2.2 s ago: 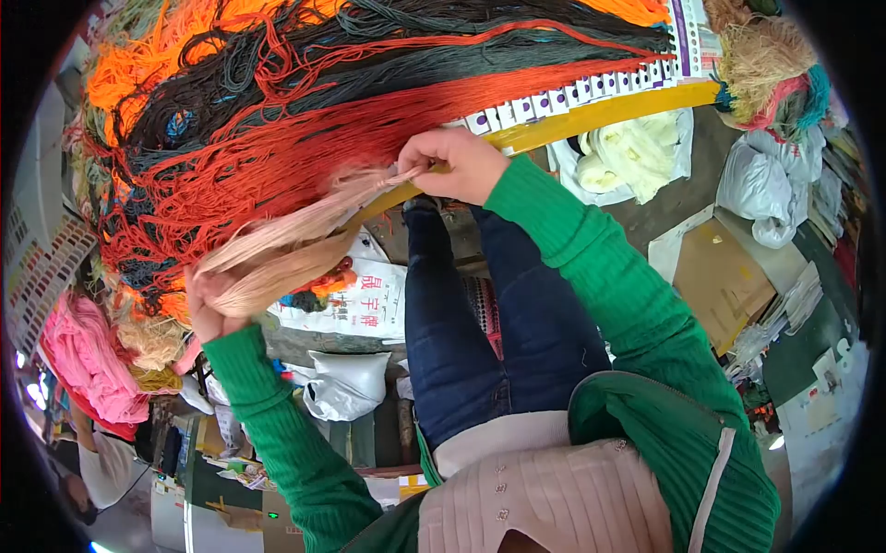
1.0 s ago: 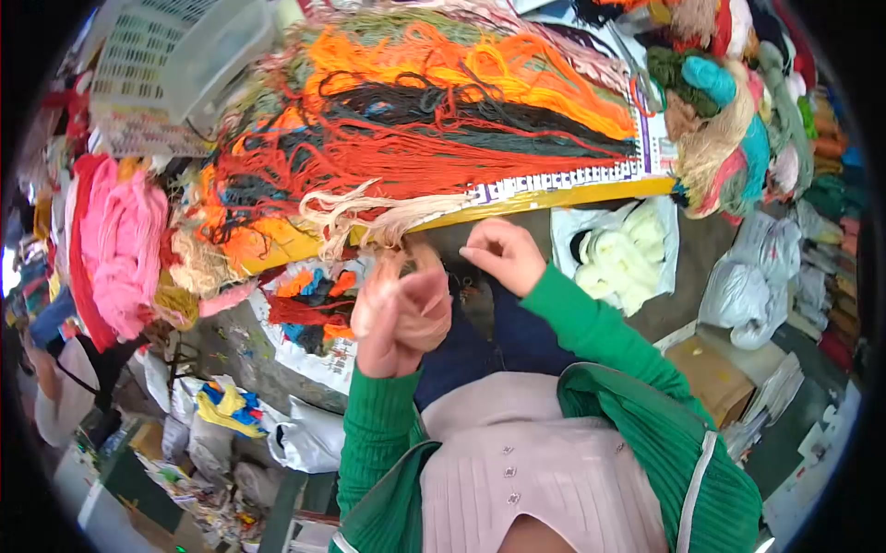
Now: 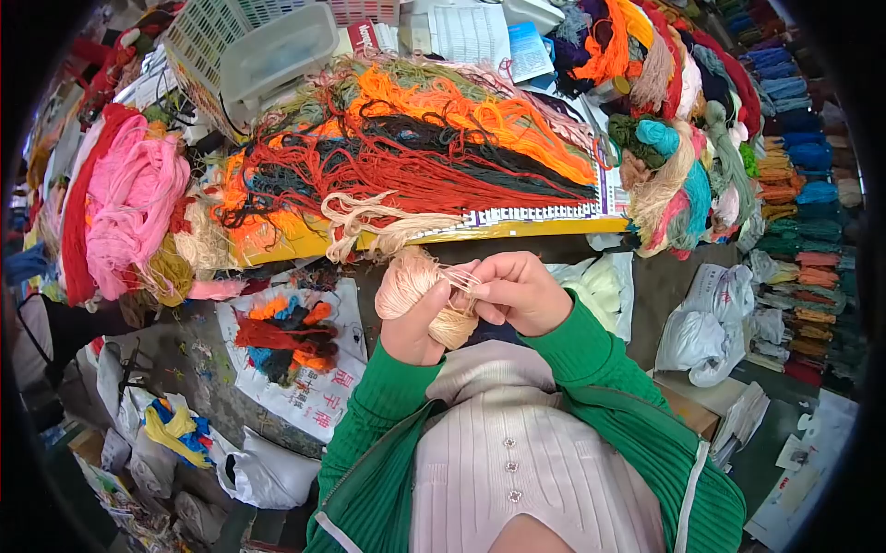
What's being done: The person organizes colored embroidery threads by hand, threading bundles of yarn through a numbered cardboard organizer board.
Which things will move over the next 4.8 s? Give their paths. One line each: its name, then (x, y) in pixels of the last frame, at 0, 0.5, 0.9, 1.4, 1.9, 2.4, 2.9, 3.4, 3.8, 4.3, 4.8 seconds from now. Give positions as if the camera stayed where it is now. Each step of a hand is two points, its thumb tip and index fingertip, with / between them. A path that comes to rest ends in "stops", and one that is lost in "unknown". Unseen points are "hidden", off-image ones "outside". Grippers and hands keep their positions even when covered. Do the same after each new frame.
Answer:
large peach thread skein: (425, 294) (419, 322) (424, 327) (421, 322) (419, 312) (422, 307) (416, 301) (410, 295) stops
left hand: (437, 285)/(457, 261) (423, 304)/(441, 281) (410, 315)/(436, 284) (411, 307)/(445, 286) (404, 299)/(436, 270) (431, 303)/(450, 263) (434, 293)/(437, 259) (417, 283)/(432, 256) (410, 271)/(429, 253) (418, 270)/(438, 248) (407, 275)/(438, 257)
right hand: (479, 285)/(469, 294) (472, 305)/(460, 315) (459, 324)/(446, 317) (467, 307)/(454, 307) (460, 305)/(449, 302) (455, 293)/(453, 302) (462, 290)/(449, 286) (468, 262)/(449, 279) (458, 271)/(442, 279) (441, 279)/(438, 286) (468, 273)/(457, 276)

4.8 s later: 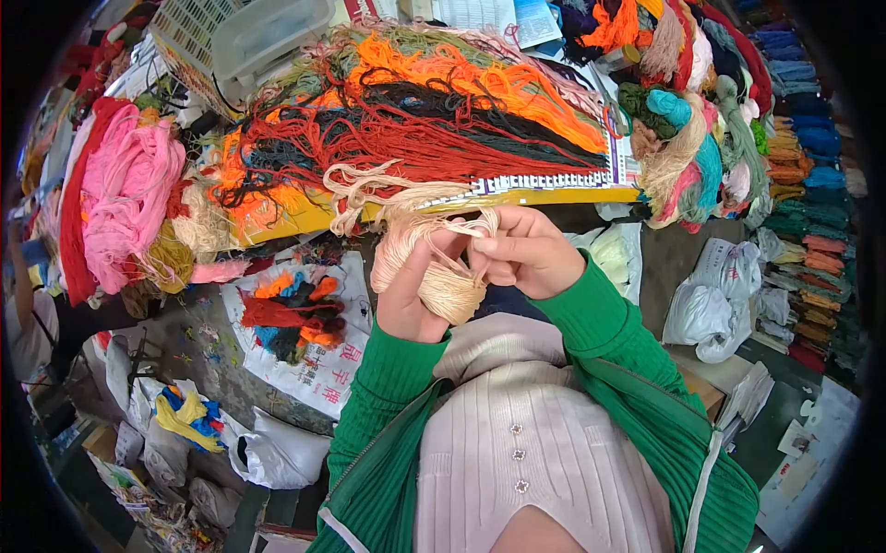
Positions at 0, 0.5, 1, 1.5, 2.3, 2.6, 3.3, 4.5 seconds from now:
large peach thread skein: (426, 267) (432, 260) (443, 232) (350, 266) (419, 198) (430, 194) (451, 175) (428, 184)
small peach thread bundle: hidden hidden hidden (560, 167) (562, 159) (554, 168) (539, 169) (445, 180)
left hand: (418, 247)/(451, 227) (445, 250)/(456, 221) (479, 242)/(485, 249) (241, 304)/(253, 300) (483, 199)/(485, 204) (488, 192)/(489, 193) (478, 177)/(487, 175) (480, 186)/(479, 189)
right hand: (485, 245)/(473, 247) (467, 246)/(452, 243) (522, 254)/(523, 258) (660, 134)/(661, 143) (505, 191)/(506, 183) (500, 203)/(496, 188) (502, 196)/(502, 183) (497, 182)/(492, 179)

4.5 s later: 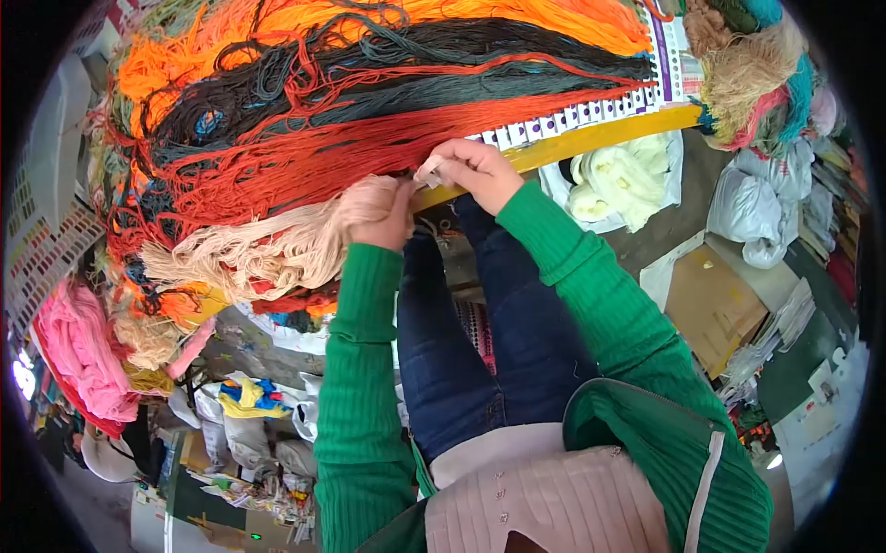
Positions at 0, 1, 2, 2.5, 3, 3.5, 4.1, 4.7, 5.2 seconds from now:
large peach thread skein: (312, 235) (237, 504) outside outside outside outside outside stops
small peach thread bundle: (325, 235) (276, 236) stops
left hand: (407, 188)/(408, 188) (273, 525)/(298, 517) outside outside outside outside outside outside outside
right hand: (437, 170)/(426, 166) (423, 372)/(413, 355) outside outside outside outside outside outside outside

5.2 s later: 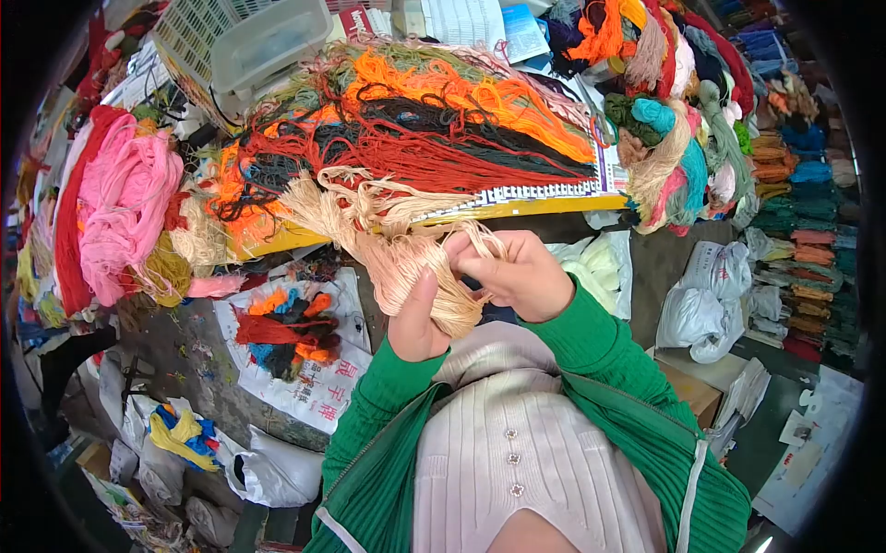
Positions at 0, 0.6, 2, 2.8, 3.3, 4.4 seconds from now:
large peach thread skein: (407, 268) (398, 274) (421, 218) (339, 249) (458, 205) (473, 200)
small peach thread bundle: hidden hidden (506, 254) (621, 144) (555, 183) (542, 193)
white and purple thread organizer card: (532, 192) (532, 192) (532, 192) (532, 192) (548, 186) (549, 183)
left hand: (425, 269)/(464, 235) (426, 271)/(451, 246) (413, 221)/(422, 234) (370, 239)/(379, 238) (478, 211)/(481, 214) (486, 208)/(491, 205)
right hand: (468, 268)/(454, 268) (472, 273)/(451, 264) (573, 238)/(570, 240) (568, 152)/(565, 151) (503, 202)/(503, 191) (501, 201)/(501, 191)

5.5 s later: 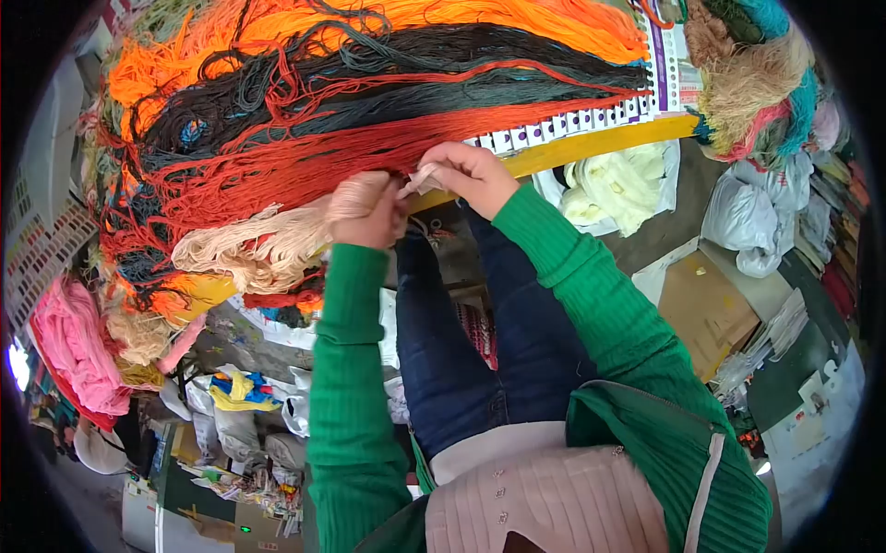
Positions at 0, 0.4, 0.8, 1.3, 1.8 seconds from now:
large peach thread skein: (356, 198) (251, 324) (314, 504) outside outside
small peach thread bundle: (298, 232) (279, 224) stops
white and purple thread organizer card: (543, 131) (552, 137) (527, 179) stops
left hand: (393, 191)/(392, 184) (196, 327)/(204, 319) (300, 526)/(318, 463) outside outside
right hand: (429, 180)/(418, 170) (423, 203)/(410, 168) (383, 433)/(387, 421) outside outside

